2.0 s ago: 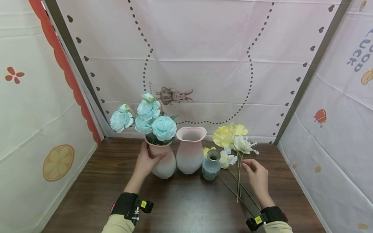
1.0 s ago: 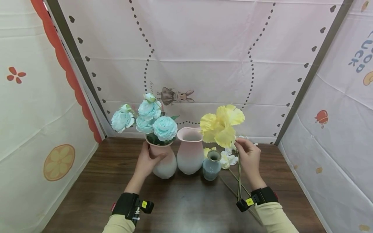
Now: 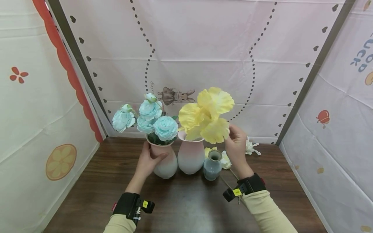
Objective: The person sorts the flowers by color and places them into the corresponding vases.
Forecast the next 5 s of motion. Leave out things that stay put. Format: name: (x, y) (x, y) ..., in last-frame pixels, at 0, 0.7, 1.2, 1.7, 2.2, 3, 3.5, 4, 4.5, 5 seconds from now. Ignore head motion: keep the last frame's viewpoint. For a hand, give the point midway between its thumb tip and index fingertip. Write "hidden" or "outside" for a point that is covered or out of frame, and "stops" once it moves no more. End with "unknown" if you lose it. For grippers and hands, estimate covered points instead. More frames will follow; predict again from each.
yellow iris flower: (206, 115) (182, 117) (180, 115) (188, 108) (180, 119) (191, 131) stops
right hand: (211, 127) (192, 126) (189, 125) (187, 126) (189, 129) (201, 130) (216, 133) (224, 143) (221, 157) (220, 169)

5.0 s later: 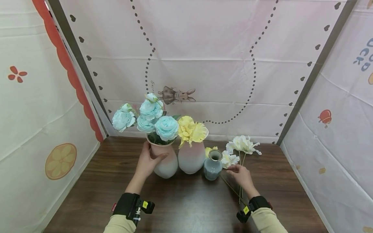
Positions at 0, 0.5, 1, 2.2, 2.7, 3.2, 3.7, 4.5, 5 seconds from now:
yellow iris flower: (209, 150) (209, 150) (209, 150) (216, 145) (215, 143) (216, 140) (215, 136) (227, 129) (230, 127)
right hand: (220, 169) (220, 176) (219, 181) (221, 176) (222, 172) (224, 168) (227, 163) (234, 153) (231, 149)

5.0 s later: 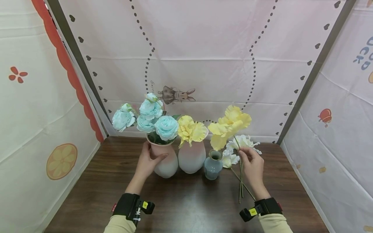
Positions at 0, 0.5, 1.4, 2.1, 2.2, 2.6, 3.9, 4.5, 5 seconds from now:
yellow iris flower: (230, 126) (232, 125) (237, 117) (242, 96) (241, 94) (239, 81) (217, 83) (212, 115) (208, 136)
right hand: (231, 149) (229, 146) (227, 139) (221, 121) (221, 119) (214, 109) (203, 110) unknown

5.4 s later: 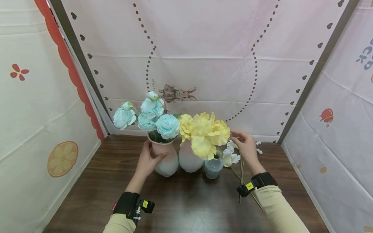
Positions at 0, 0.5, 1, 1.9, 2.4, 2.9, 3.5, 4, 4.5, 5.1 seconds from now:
white iris flower: (248, 143) (248, 143) (248, 143) (248, 143) (248, 143) (246, 143) (246, 143) (249, 139) (248, 127) (245, 109)
right hand: (223, 134) (230, 143) (234, 149) (237, 162) (236, 167) (234, 170) (235, 172) (238, 168) (238, 160) (239, 151)

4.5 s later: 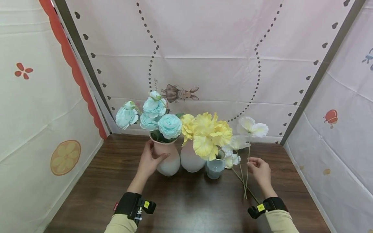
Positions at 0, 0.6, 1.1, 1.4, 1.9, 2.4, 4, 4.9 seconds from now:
white iris flower: (252, 128) (249, 109) (253, 104) (256, 102) (262, 104) (264, 109) (252, 129) hidden
right hand: (240, 160) (241, 152) (240, 148) (239, 145) (238, 142) (234, 139) (221, 143) unknown

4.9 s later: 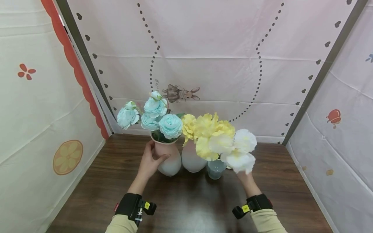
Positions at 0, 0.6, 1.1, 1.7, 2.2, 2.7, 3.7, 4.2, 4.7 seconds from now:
white iris flower: hidden hidden hidden hidden hidden hidden (252, 137) (255, 129) (271, 137)

